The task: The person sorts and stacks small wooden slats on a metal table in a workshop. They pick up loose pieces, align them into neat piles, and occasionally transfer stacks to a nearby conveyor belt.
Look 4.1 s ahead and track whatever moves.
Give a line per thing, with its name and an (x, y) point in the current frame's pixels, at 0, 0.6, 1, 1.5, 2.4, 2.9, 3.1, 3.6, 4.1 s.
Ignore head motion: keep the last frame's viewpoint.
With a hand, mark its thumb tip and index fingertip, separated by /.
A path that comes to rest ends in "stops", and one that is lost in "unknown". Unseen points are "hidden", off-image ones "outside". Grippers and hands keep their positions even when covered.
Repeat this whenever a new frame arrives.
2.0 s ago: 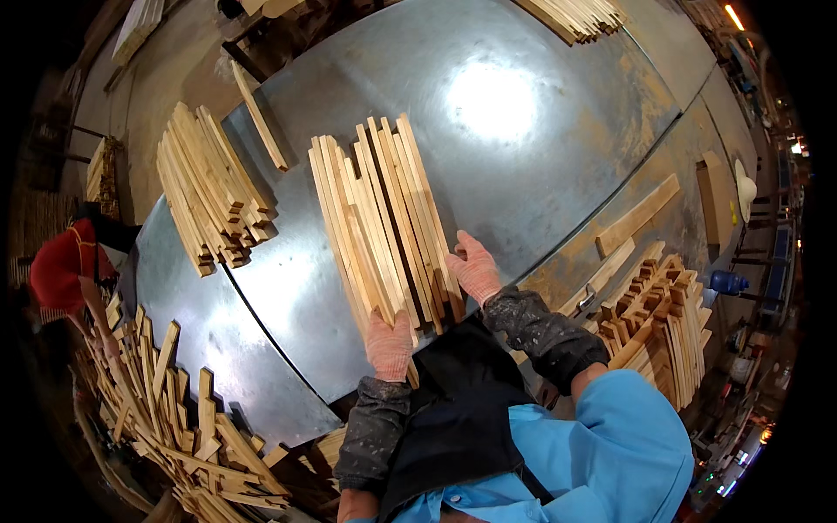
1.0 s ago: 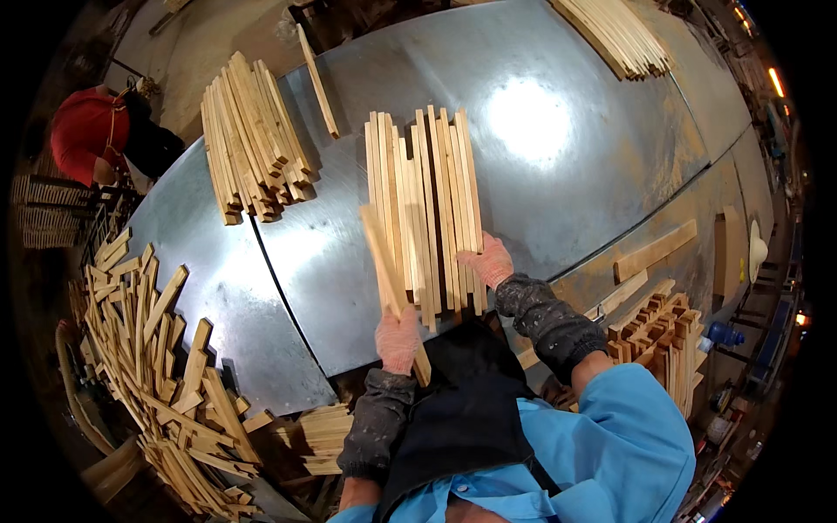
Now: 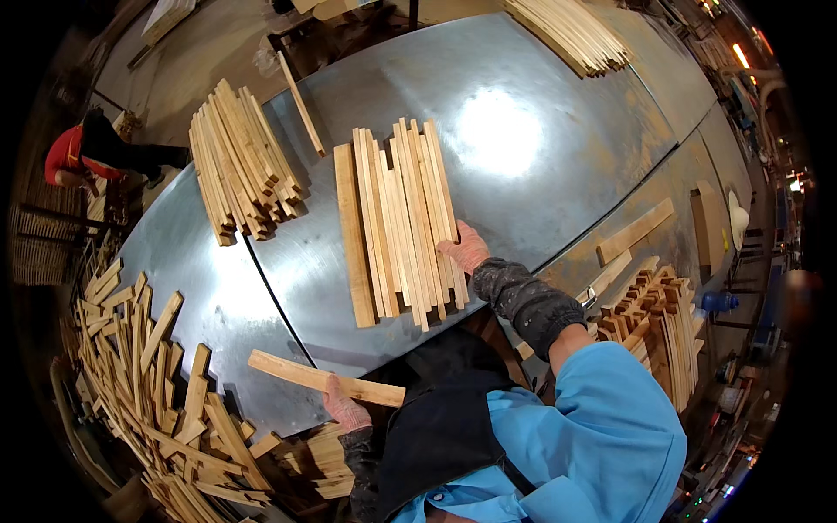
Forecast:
curved wooden slats: (327, 380) (340, 348) (349, 353) (353, 282) (291, 359) outside hidden hidden hidden
left hand: (330, 380)/(331, 375) (354, 352)/(354, 351) (369, 359)/(370, 358) (385, 307)/(378, 304) (315, 358)/(311, 354) outside/(198, 516) (219, 469)/(215, 447) (358, 296)/(337, 287) (376, 260)/(356, 250)
right hand: (439, 245)/(459, 221) (418, 145)/(426, 127) (397, 126)/(399, 121) (396, 122)/(394, 104) (480, 209)/(488, 196) (484, 234)/(487, 223) (468, 253)/(483, 237) (453, 231)/(470, 218) (441, 215)/(455, 207)

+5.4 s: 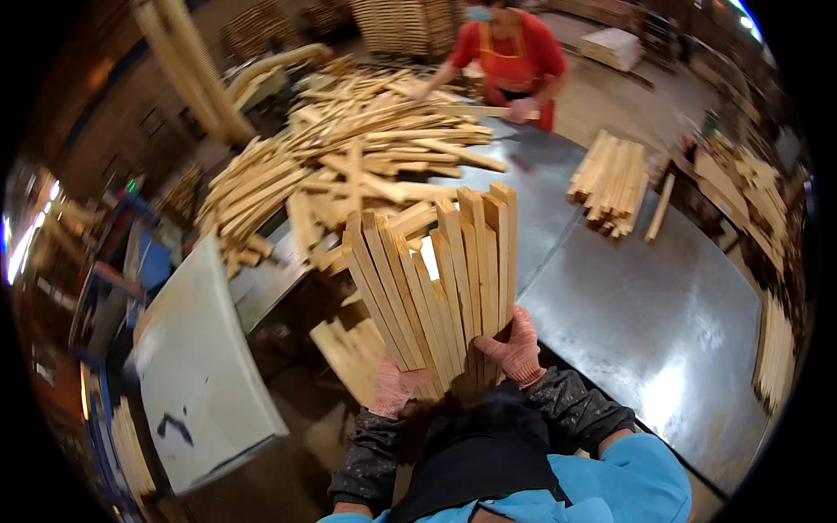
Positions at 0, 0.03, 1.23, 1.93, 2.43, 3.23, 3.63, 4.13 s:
bundle of wooden slats: (442, 288) (425, 297) (222, 431) (156, 440) (142, 449) (139, 460) hidden hidden
left hand: (434, 374)/(419, 339) (423, 379)/(408, 346) (226, 435)/(225, 431) (169, 439)/(160, 439) (155, 449)/(146, 447) (180, 471)/(182, 463) (290, 503)/(301, 498) (373, 480)/(384, 472)
right hand: (475, 342)/(501, 297) (462, 350)/(486, 303) (241, 411)/(252, 393) (175, 432)/(181, 423) (160, 444)/(166, 435) (208, 499)/(210, 487) (306, 504)/(315, 504) (383, 487)/(389, 481)

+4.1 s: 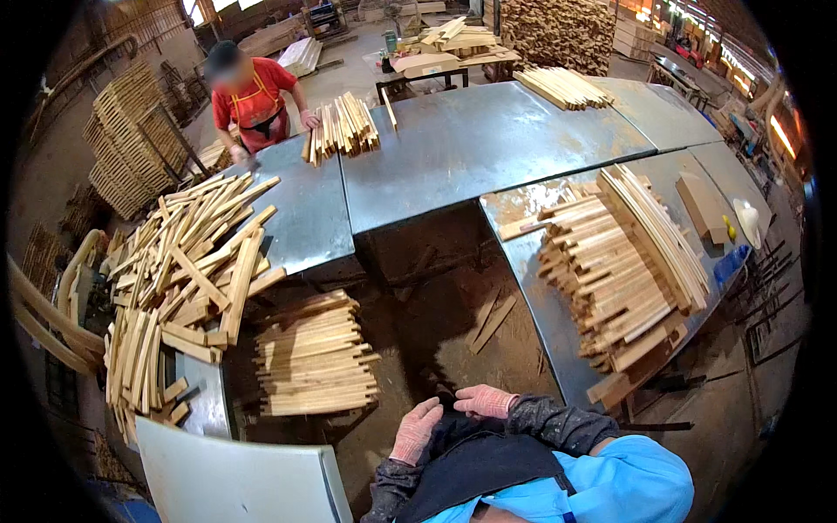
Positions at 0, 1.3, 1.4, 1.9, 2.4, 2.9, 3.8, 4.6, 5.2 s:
narrow bundle of wooden slats: hidden (355, 126) (355, 126) (355, 126) (354, 126) (355, 119) (375, 149) (333, 185) (311, 335)
left hand: (440, 407)/(438, 399) (373, 167)/(368, 174) (364, 163)/(356, 168) (325, 151)/(315, 152) (347, 138)/(336, 146) (368, 124)/(342, 121) (369, 152)/(366, 161) (340, 193)/(331, 202) (340, 331)/(337, 350)
right hand: (457, 408)/(455, 404) (421, 162)/(426, 165) (422, 156)/(427, 159) (423, 147)/(426, 142) (381, 130)/(385, 127) (363, 138)/(367, 139) (385, 147)/(388, 152) (355, 187)/(351, 188) (337, 320)/(332, 316)

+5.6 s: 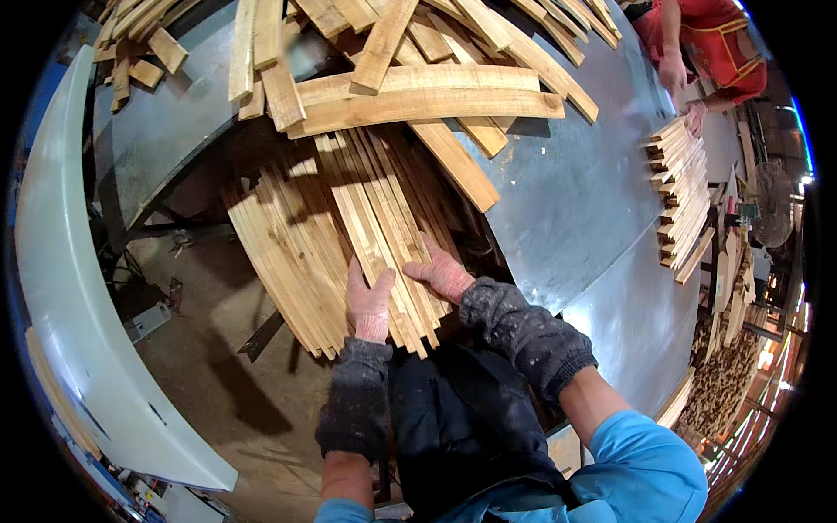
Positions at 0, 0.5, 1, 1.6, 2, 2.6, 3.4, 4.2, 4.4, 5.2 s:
narrow bundle of wooden slats: (381, 235) (385, 232) (395, 257) (442, 270) (442, 270) hidden hidden hidden hidden hidden
single wooden slat: (694, 255) (694, 255) (694, 255) (694, 255) (694, 255) (695, 252) (681, 260) (627, 360) (622, 362) (582, 504)
row of wooden slats: (684, 225) (684, 225) (684, 225) (684, 225) (684, 225) (686, 217) (684, 245) (634, 341) (632, 342) (622, 337)
left hand: (391, 274)/(363, 257) (401, 268)/(365, 254) (395, 265)/(364, 253) (379, 297)/(376, 303) (584, 316)/(576, 318) (644, 228)/(639, 193) (641, 273)/(647, 247) (554, 373)/(569, 331) (555, 369)/(570, 326) (558, 346)/(575, 317)
right hand: (404, 271)/(417, 239) (425, 281)/(440, 260) (431, 276)/(439, 271) (473, 385)/(461, 360) (603, 325)/(604, 313) (672, 270)/(670, 275) (654, 287)/(653, 284) (579, 392)/(581, 384) (581, 390)/(576, 383) outside

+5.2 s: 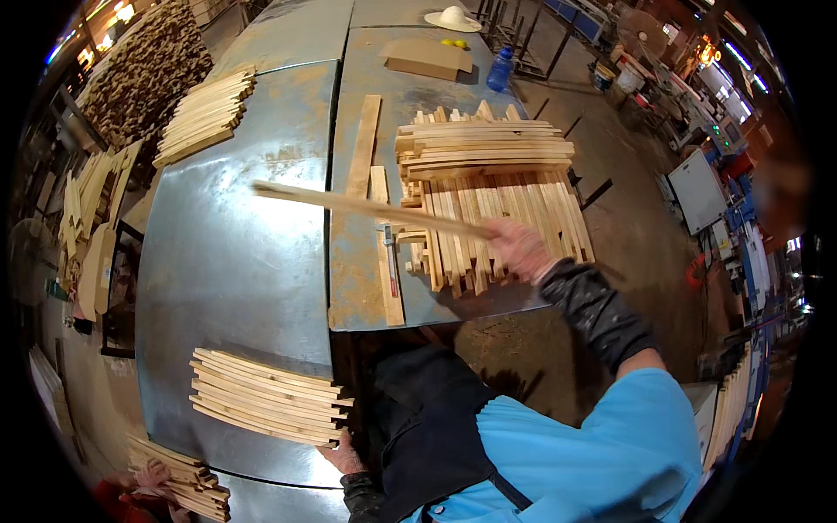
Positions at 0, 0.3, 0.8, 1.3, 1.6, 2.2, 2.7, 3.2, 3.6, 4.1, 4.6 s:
single wooden slat: (373, 209) (497, 197) (481, 160) (479, 152) (475, 155) hidden hidden hidden hidden hidden hidden
left hand: (345, 432)/(317, 433) (345, 431)/(319, 430) (348, 435)/(324, 446) (367, 453)/(349, 461) (369, 448)/(353, 455) (381, 441)/(380, 439) (382, 428)/(380, 425) (371, 413)/(372, 408) (347, 404)/(351, 395) (337, 413)/(346, 410) (308, 421)/(320, 407)
right hand: (491, 243)/(485, 229) (583, 218)/(578, 209) (564, 185)/(563, 171) (542, 164)/(558, 149) (509, 166)/(515, 141) (364, 366)/(357, 348) (347, 393)/(352, 368) (341, 403)/(339, 385) (328, 402)/(331, 383) (317, 411)/(323, 397) (329, 427)/(324, 400)

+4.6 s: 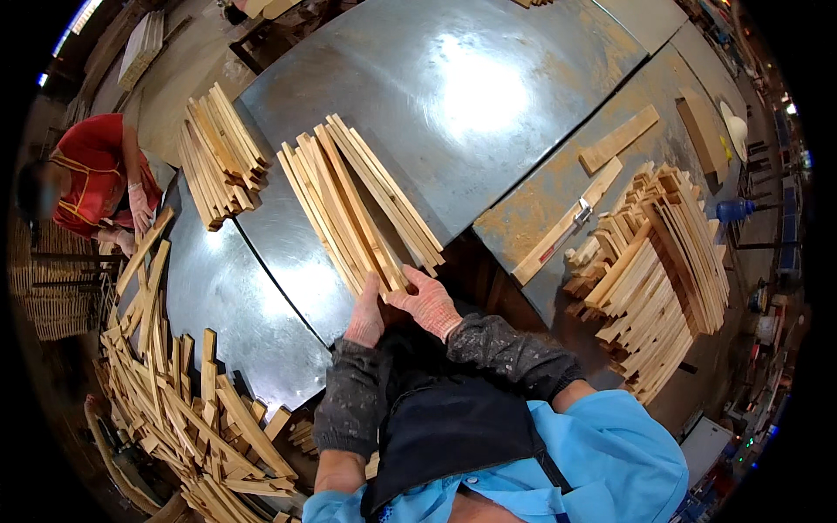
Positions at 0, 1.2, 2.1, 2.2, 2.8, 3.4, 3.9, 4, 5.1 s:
row of wooden slats: (358, 203) (358, 213) (358, 213) (358, 213) (356, 214) (354, 214) (354, 217) (354, 216) (333, 232)
pair of curved wooden slats: (353, 213) (325, 299) (322, 300) (323, 297) (322, 297) (320, 295) (321, 296) (321, 296) (302, 321)
left hand: (376, 273)/(394, 271) (368, 341)/(370, 339) (372, 344)/(369, 344) (372, 345)/(369, 345) (370, 344)/(365, 344) (371, 346)/(363, 343) (372, 345)/(364, 343) (372, 345)/(364, 343) (373, 365)/(360, 355)
right hand: (388, 297)/(403, 269) (399, 325)/(399, 310) (429, 295)/(428, 287) (430, 291)/(430, 284) (412, 275)/(416, 270) (424, 255)/(436, 255) (414, 270)/(431, 265) (411, 273)/(425, 267) (450, 293)/(457, 294)

